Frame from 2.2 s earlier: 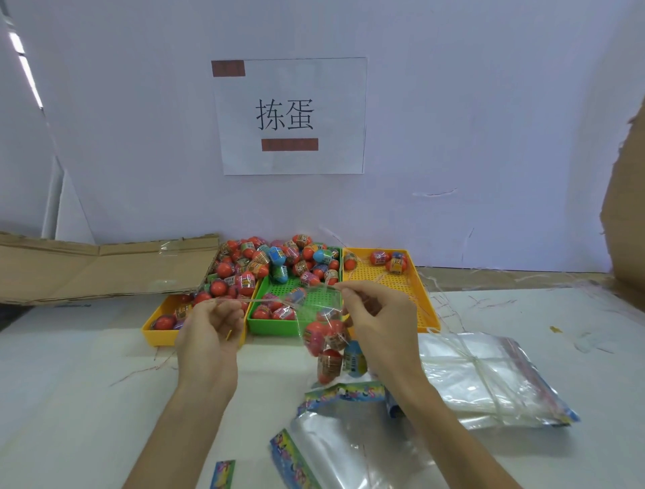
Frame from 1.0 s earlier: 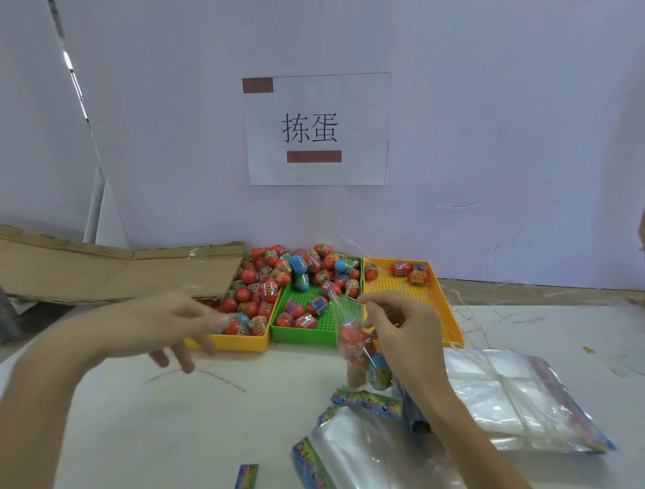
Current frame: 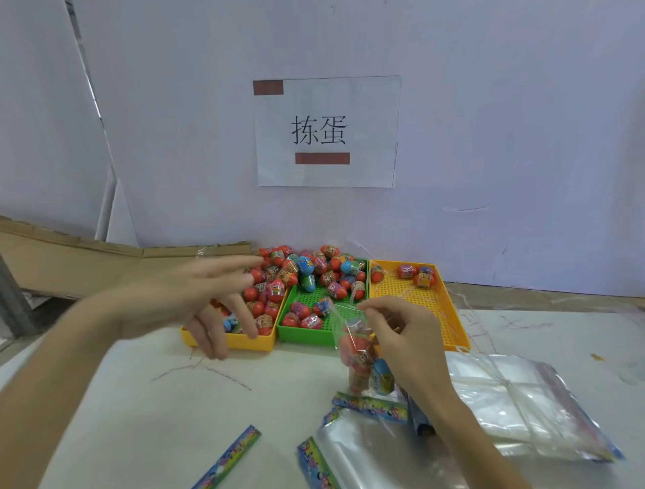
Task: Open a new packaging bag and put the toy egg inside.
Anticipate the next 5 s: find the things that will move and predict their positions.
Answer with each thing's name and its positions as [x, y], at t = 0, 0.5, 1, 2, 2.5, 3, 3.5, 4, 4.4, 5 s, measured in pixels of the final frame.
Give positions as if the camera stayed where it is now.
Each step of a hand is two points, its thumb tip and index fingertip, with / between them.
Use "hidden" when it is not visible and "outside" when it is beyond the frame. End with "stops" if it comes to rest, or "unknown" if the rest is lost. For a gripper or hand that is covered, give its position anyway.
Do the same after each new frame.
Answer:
clear bag filled with toy eggs: [365, 360] [366, 349] [358, 349] [351, 338] [348, 344] [356, 354] [363, 362] [363, 357] [343, 337] [323, 320]
left hand: [263, 278]/[268, 252] [253, 283]/[276, 265] [327, 315]/[337, 302] [329, 309]/[336, 306] [327, 317]/[341, 302] [331, 342]/[331, 345] [327, 340]/[323, 362] [331, 316]/[332, 345] [323, 334]/[304, 325] [315, 330]/[312, 312]
right hand: [370, 308]/[356, 304] [380, 298]/[367, 293] [376, 299]/[361, 296] [369, 302]/[366, 307] [364, 303]/[356, 300] [368, 328]/[367, 329] [375, 333]/[379, 338] [385, 319]/[381, 335] [367, 323]/[352, 313] [349, 348]/[332, 275]

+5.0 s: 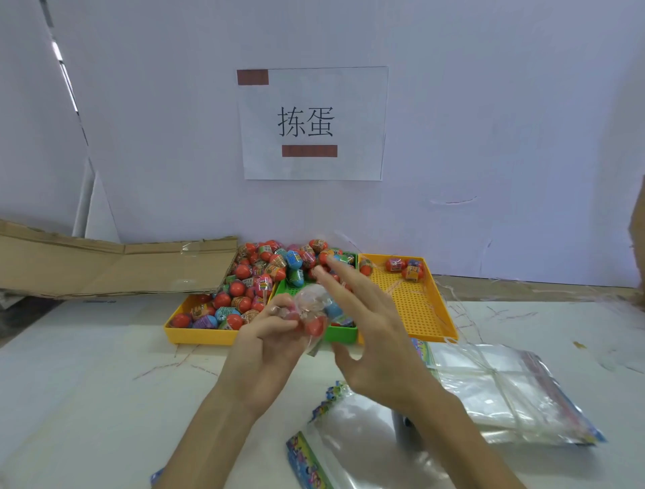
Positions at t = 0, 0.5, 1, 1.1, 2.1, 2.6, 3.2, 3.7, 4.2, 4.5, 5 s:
clear bag filled with toy eggs: [310, 313] [313, 320] [320, 314] [320, 314] [329, 328] [331, 322] [338, 325] [337, 330] [335, 343] [333, 342] [322, 327]
left hand: [302, 323]/[299, 305] [310, 321]/[324, 301] [311, 325]/[315, 294] [317, 331]/[317, 291] [325, 320]/[322, 306] [311, 308]/[316, 307] [314, 313]/[319, 313] [305, 307]/[312, 311] [321, 313]/[321, 318] [318, 311]/[318, 317] [299, 303]/[299, 303]
right hand: [337, 341]/[319, 267] [320, 330]/[311, 314] [331, 333]/[314, 317] [344, 294]/[340, 270] [336, 307]/[335, 306] [350, 294]/[349, 298] [354, 288]/[350, 294] [362, 285]/[360, 294] [335, 311]/[340, 309] [338, 306]/[341, 301] [361, 291]/[357, 296]

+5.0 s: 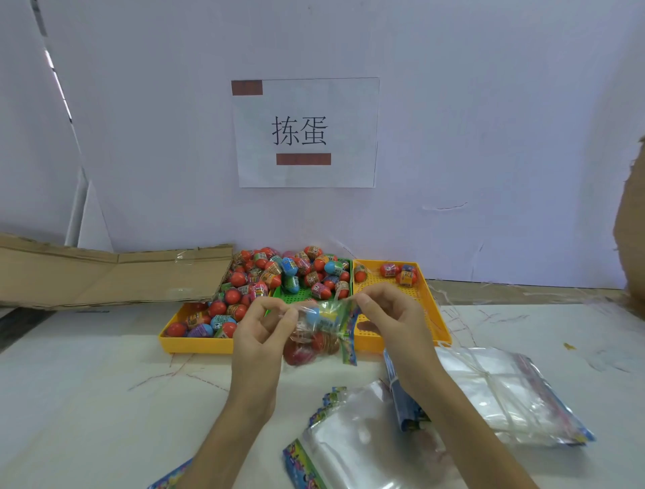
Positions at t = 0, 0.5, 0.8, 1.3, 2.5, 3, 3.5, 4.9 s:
clear bag filled with toy eggs: [319, 334] [325, 345] [322, 354] [324, 358] [336, 354] [341, 364] [317, 345] [324, 325]
left hand: [295, 310]/[295, 311] [304, 314]/[304, 313] [314, 318]/[312, 319] [316, 317]/[314, 321] [340, 357]/[322, 306] [348, 362]/[327, 303] [328, 347]/[313, 312] [299, 312]/[304, 312]
right hand: [356, 297]/[352, 302] [338, 310]/[337, 321] [316, 321]/[320, 317] [322, 317]/[328, 315] [361, 312]/[347, 309] [336, 336]/[330, 320] [326, 322]/[320, 335] [348, 301]/[347, 291]

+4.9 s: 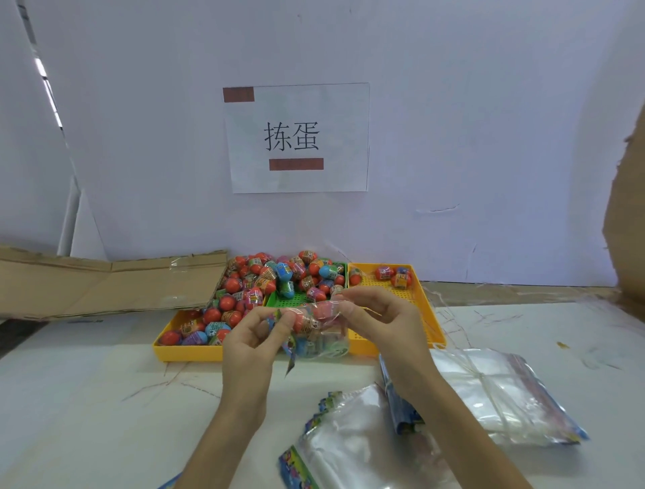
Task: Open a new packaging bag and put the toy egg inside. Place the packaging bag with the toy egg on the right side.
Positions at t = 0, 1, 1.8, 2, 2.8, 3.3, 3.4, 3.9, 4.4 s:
clear bag filled with toy eggs: [314, 331] [320, 348] [305, 347] [307, 328] [463, 220] [601, 270] stops
clear packaging bag with colorful header: [348, 447] [348, 447] [348, 447] [348, 447] [348, 447] [367, 422] [365, 422] [356, 427] [325, 383]
left hand: [292, 317]/[298, 317] [290, 315]/[304, 329] [285, 313]/[304, 314] [275, 313]/[303, 307] [312, 335]/[323, 355] [362, 399]/[345, 391] [362, 414]/[349, 391] [364, 409]/[352, 393] [317, 353]/[313, 354]
right hand: [341, 305]/[341, 296] [348, 313]/[332, 303] [326, 319]/[321, 306] [341, 319]/[341, 318] [483, 235]/[476, 233] [393, 273]/[382, 272] [377, 290]/[366, 292] [366, 310]/[355, 313] [352, 302]/[353, 297]

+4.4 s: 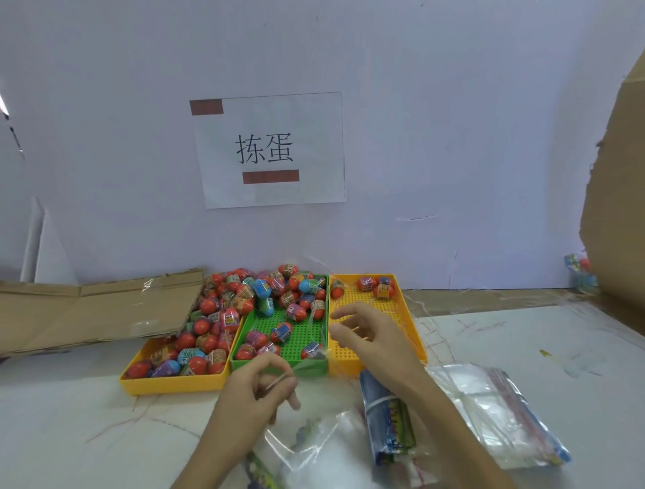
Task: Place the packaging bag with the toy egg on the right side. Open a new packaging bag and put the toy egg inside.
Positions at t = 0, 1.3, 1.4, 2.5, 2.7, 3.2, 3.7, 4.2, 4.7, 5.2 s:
clear packaging bag with colorful header: [297, 418] [294, 354] [296, 360] [284, 366] [282, 367] [276, 371] [279, 366] [269, 366] [282, 370] [298, 403]
red toy egg with green-brown wrapper: [337, 289] [337, 289] [337, 289] [337, 289] [337, 289] [337, 289] [336, 284] [339, 297] [346, 319] [302, 363]
red toy egg with pink wrapper: [366, 283] [366, 283] [366, 283] [366, 283] [366, 283] [352, 287] [333, 282] [334, 309] [359, 303] [310, 348]
red toy egg with blue wrapper: [385, 282] [385, 282] [385, 282] hidden hidden hidden hidden [352, 305] [360, 327] hidden
left hand: [294, 379]/[289, 380] [282, 353]/[269, 328] [292, 363]/[290, 327] [285, 365]/[296, 368] [282, 366]/[290, 367] [276, 363]/[286, 367] [275, 365]/[284, 373] [270, 370]/[281, 378] [299, 376]/[303, 374] [319, 390]/[327, 383]
right hand: [328, 324]/[329, 318] [312, 348]/[318, 351] [307, 355]/[314, 355] [363, 285]/[368, 269] [362, 283]/[371, 280] [350, 285]/[353, 280] [333, 289]/[335, 277] [336, 322]/[333, 306] [352, 314]/[356, 297] [307, 361]/[304, 335]

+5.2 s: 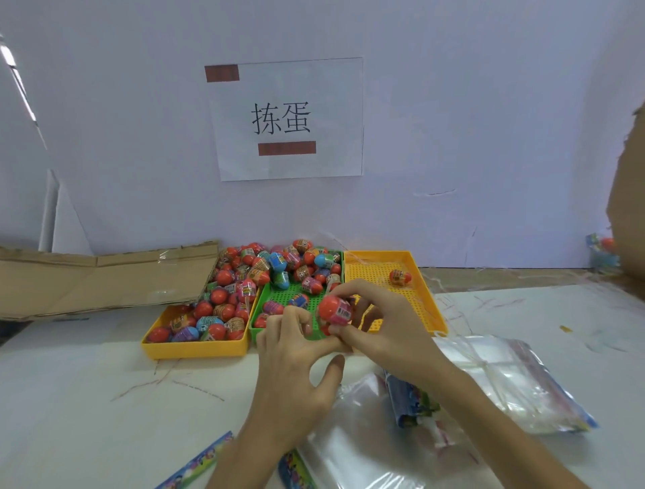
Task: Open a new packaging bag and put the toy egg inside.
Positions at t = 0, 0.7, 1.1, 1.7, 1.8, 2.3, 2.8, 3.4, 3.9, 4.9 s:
clear packaging bag with colorful header: [324, 363] [320, 367] [322, 369] [316, 370] [317, 370] [324, 366] [320, 352] [320, 353] [328, 343] [318, 343]
red toy egg with green-brown wrapper: [328, 325] [328, 323] [328, 329] [321, 365] [325, 367] [339, 356] [325, 351] [321, 347] [330, 336] [329, 332]
red toy egg with pink wrapper: [336, 311] [340, 299] [340, 301] [336, 307] [335, 308] [379, 262] [355, 282] hidden hidden hidden
red toy egg with blue wrapper: hidden hidden hidden hidden [352, 352] [363, 306] [348, 316] [415, 287] stops
left hand: [341, 354]/[349, 348] [346, 355]/[359, 333] [350, 357]/[361, 340] [351, 354]/[361, 347] [356, 356]/[356, 351] [321, 345]/[338, 327] [319, 334]/[324, 317] [313, 332]/[319, 317] [318, 331]/[321, 323] [304, 315]/[326, 315]
right hand: [330, 327]/[327, 301] [329, 315]/[329, 294] [334, 318]/[334, 294] [330, 322]/[322, 305] [330, 320]/[320, 309] [369, 272]/[360, 270] [347, 294]/[343, 288] [354, 298]/[347, 292] [321, 348]/[320, 314] [319, 353]/[328, 320]

